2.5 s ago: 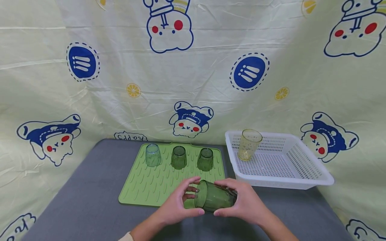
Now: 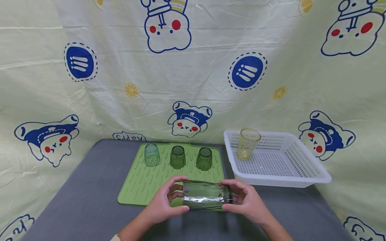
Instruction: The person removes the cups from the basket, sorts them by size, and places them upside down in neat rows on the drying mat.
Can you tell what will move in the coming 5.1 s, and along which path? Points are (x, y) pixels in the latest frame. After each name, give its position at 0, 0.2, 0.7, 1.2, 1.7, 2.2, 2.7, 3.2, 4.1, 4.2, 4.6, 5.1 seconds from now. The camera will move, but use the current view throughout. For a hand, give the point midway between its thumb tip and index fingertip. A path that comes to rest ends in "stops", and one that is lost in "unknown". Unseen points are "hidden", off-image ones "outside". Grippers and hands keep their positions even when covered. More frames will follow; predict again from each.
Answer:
tall dark green glass: (207, 195) (205, 194) (200, 191) (198, 182) (193, 178) (191, 172) (186, 168) (180, 166) (170, 164) (169, 164) (166, 164) (163, 167)
left hand: (195, 190) (194, 189) (179, 182) (166, 182) (151, 180) (144, 184) stops
right hand: (228, 192) (226, 192) (221, 187) (217, 180) (213, 175) (209, 169) (204, 164) (197, 160) (185, 154) (184, 153) (179, 152) (172, 154)

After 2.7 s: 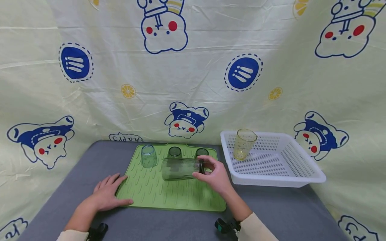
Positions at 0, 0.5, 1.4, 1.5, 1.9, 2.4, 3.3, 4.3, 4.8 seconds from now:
tall dark green glass: (183, 169) (177, 167) (167, 165) (166, 165) (163, 165) (160, 168) (159, 170) stops
right hand: (201, 164) (194, 161) (182, 154) (181, 154) (176, 153) (169, 155) (165, 158) (162, 160) (163, 160)

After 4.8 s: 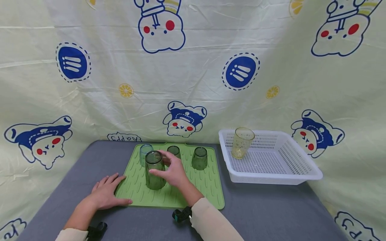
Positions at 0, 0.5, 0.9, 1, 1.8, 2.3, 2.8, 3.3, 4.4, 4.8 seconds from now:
right hand: (161, 159) (162, 160) (163, 160) (162, 161) (174, 166) (187, 170) (198, 172) (209, 175) (238, 165) (248, 154)

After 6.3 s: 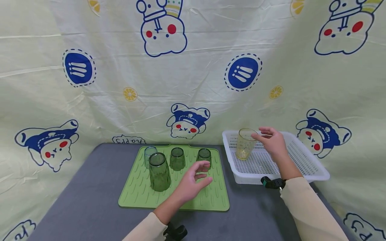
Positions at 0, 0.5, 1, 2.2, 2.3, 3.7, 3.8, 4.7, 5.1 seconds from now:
tall yellow glass: (245, 144) (245, 144) (245, 144) (246, 144) (246, 145) (230, 155) (228, 157) (223, 166) (221, 166)
left hand: (218, 169) (221, 164) (222, 164) (221, 163) (221, 162) (221, 160) (220, 159) (222, 162) (219, 163)
right hand: (261, 131) (258, 134) (255, 139) (252, 140) (252, 140) (237, 155) (235, 157) (228, 166) (232, 163)

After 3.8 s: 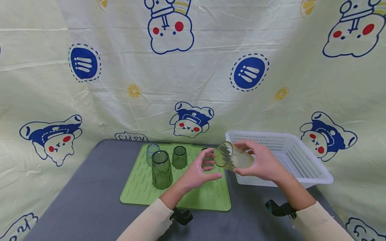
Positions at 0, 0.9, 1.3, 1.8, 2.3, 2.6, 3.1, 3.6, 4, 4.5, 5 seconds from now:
tall yellow glass: (233, 157) (228, 166) (226, 166) (227, 171) (222, 172) (220, 171) (221, 163) (221, 162) (220, 164) (218, 167) (215, 168)
left hand: (224, 159) (226, 163) (223, 163) (218, 167) (213, 169) (211, 167) (199, 167) (181, 180) (160, 182) (148, 181) (146, 184)
right hand: (239, 157) (232, 167) (236, 164) (239, 165) (237, 169) (236, 167) (235, 162) (235, 159) (233, 160) (230, 163) (225, 163)

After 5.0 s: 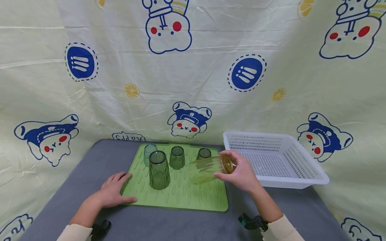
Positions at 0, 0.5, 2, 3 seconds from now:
tall yellow glass: (212, 168) (210, 167) (203, 173) (201, 173)
right hand: (223, 163) (220, 160) (208, 161) (207, 162)

